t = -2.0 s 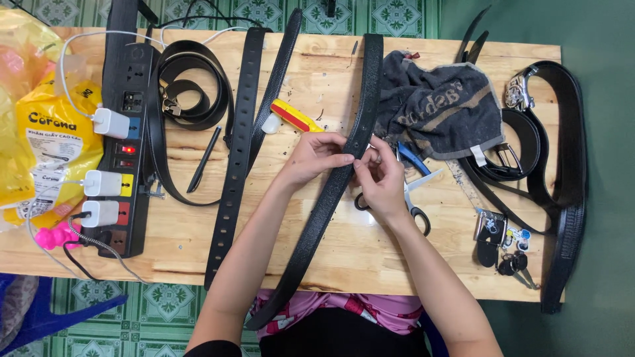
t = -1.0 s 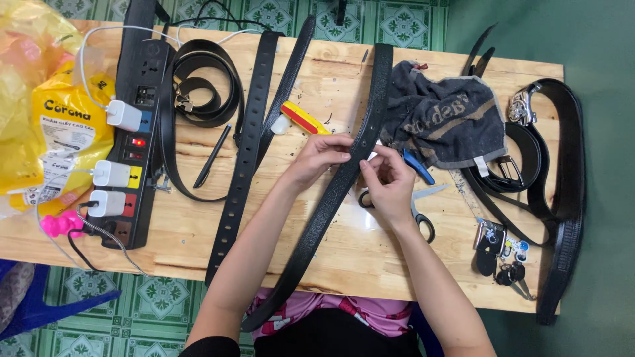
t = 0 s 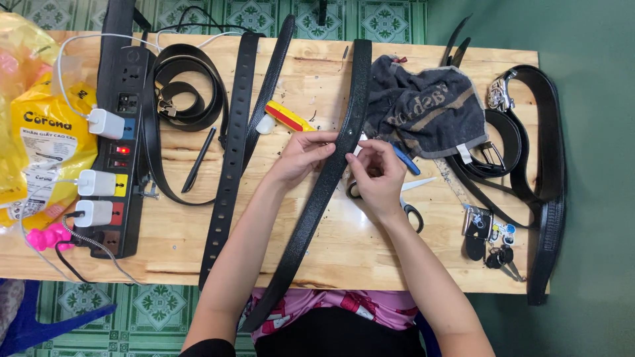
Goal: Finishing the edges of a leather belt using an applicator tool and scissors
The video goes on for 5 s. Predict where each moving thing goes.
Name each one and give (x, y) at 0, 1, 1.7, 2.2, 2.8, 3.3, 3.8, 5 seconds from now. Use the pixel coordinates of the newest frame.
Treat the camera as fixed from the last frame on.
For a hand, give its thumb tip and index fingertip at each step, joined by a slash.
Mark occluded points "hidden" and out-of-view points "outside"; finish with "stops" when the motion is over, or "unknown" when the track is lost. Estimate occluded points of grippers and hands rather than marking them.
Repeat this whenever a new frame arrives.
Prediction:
left hand: (339, 150)/(345, 134) (337, 166)/(341, 140) (349, 164)/(343, 120) (355, 165)/(347, 131) (355, 169)/(351, 141) (348, 173)/(350, 145) (350, 176)/(356, 150) (350, 176)/(356, 149)
right hand: (348, 153)/(358, 144) (346, 167)/(359, 142) (354, 164)/(353, 134) (354, 157)/(346, 143) (350, 156)/(347, 148) (375, 147)/(373, 146) (372, 149)/(374, 154) (368, 150)/(368, 153)

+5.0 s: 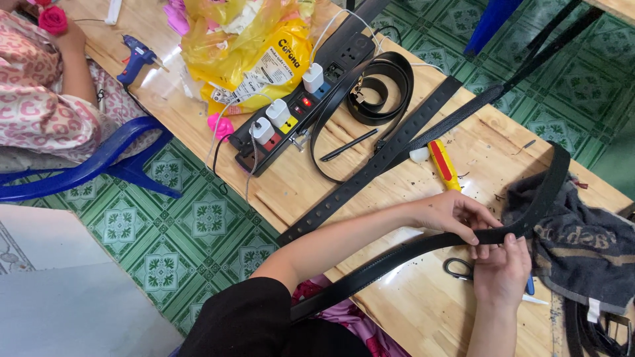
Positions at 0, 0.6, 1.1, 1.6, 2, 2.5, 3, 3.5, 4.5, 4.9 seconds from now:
long black leather belt strap: (444, 239) (447, 240) (448, 241) (449, 242) (456, 243) (447, 231) (433, 220) (434, 217) (441, 222) (448, 227)
left hand: (475, 245)/(501, 228) (476, 245)/(501, 228) (478, 245)/(504, 226) (482, 245)/(503, 225) (491, 246)/(509, 223) (487, 216)/(504, 199) (467, 184)/(491, 186) (460, 191)/(489, 188) (476, 204)/(494, 193) (476, 205)/(497, 203)
right hand: (507, 236)/(505, 238) (508, 236)/(506, 242) (508, 233)/(508, 242) (510, 235)/(510, 242) (504, 242)/(515, 229) (521, 240)/(520, 234) (491, 227)/(496, 224) (522, 261)/(537, 243) (505, 248)/(522, 253) (504, 243)/(520, 248)

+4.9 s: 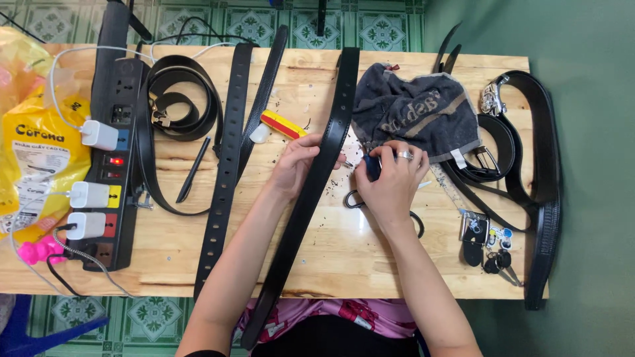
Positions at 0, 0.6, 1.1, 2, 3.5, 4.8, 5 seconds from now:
long black leather belt strap: (313, 186) (310, 182) (307, 180) (316, 190) (338, 197) (319, 194) (317, 194)
black-handled scissors: (389, 200) (389, 200) (388, 200) (379, 209) (382, 217) (372, 164) (379, 165)
left hand: (319, 152)/(334, 138) (319, 152)/(326, 138) (314, 149)/(321, 136) (336, 152)/(342, 137) (368, 228)/(381, 181) (354, 184)/(351, 161) (351, 176)/(349, 159)
right hand: (364, 165)/(375, 161) (378, 161)/(379, 162) (341, 192)/(351, 191) (354, 200)/(363, 206) (384, 235)/(396, 235) (366, 164)/(358, 164) (378, 160)/(368, 154)

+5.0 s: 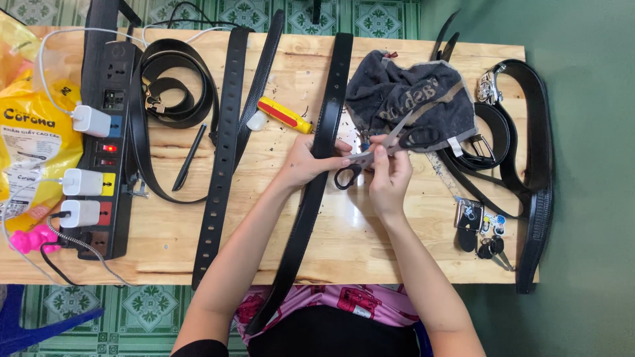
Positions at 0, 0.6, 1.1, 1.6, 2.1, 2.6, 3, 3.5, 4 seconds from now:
left hand: (351, 163)/(348, 146) (343, 148)/(342, 125) (332, 138)/(335, 120) (333, 151)/(338, 135) (333, 147)/(338, 132) stops
right hand: (378, 146)/(368, 141) (376, 148)/(377, 139) (375, 148)/(378, 143) (367, 155)/(370, 148) (375, 150)/(363, 156) stops

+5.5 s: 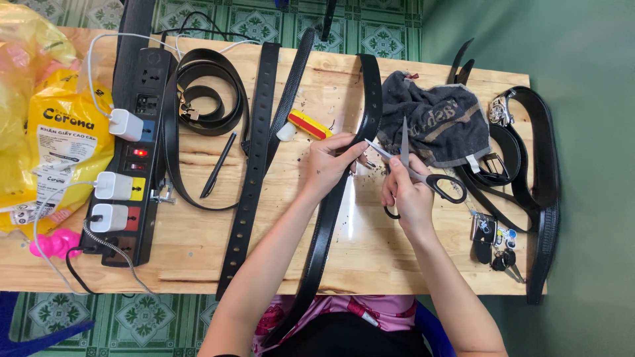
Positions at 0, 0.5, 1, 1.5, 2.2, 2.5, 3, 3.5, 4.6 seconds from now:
black-handled scissors: (404, 167) (404, 166) (393, 156) (390, 154) (395, 143) (394, 137) (392, 155) (401, 145) (394, 144)
right hand: (395, 158)/(385, 162) (393, 156)/(384, 160) (385, 148)/(373, 148) (377, 151)/(381, 161) (378, 142)/(389, 159) (378, 134)/(387, 153) (380, 152)/(379, 148) (385, 138)/(383, 153) (376, 138)/(381, 151)

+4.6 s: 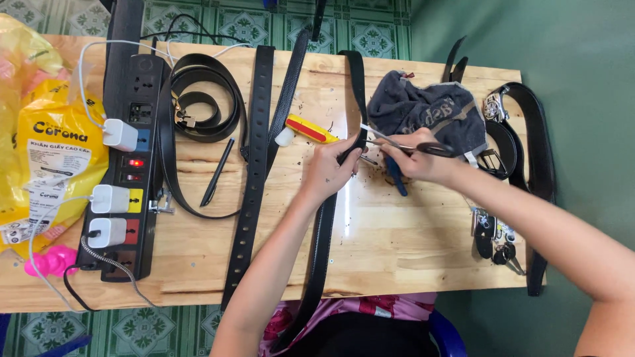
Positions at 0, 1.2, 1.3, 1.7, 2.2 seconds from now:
black-handled scissors: (398, 146) (400, 158) (397, 151) (403, 146) (398, 143)
right hand: (380, 140)/(385, 154) (402, 153)/(386, 143) (386, 147)/(378, 149) (385, 143)/(385, 165) (386, 141)/(384, 155)

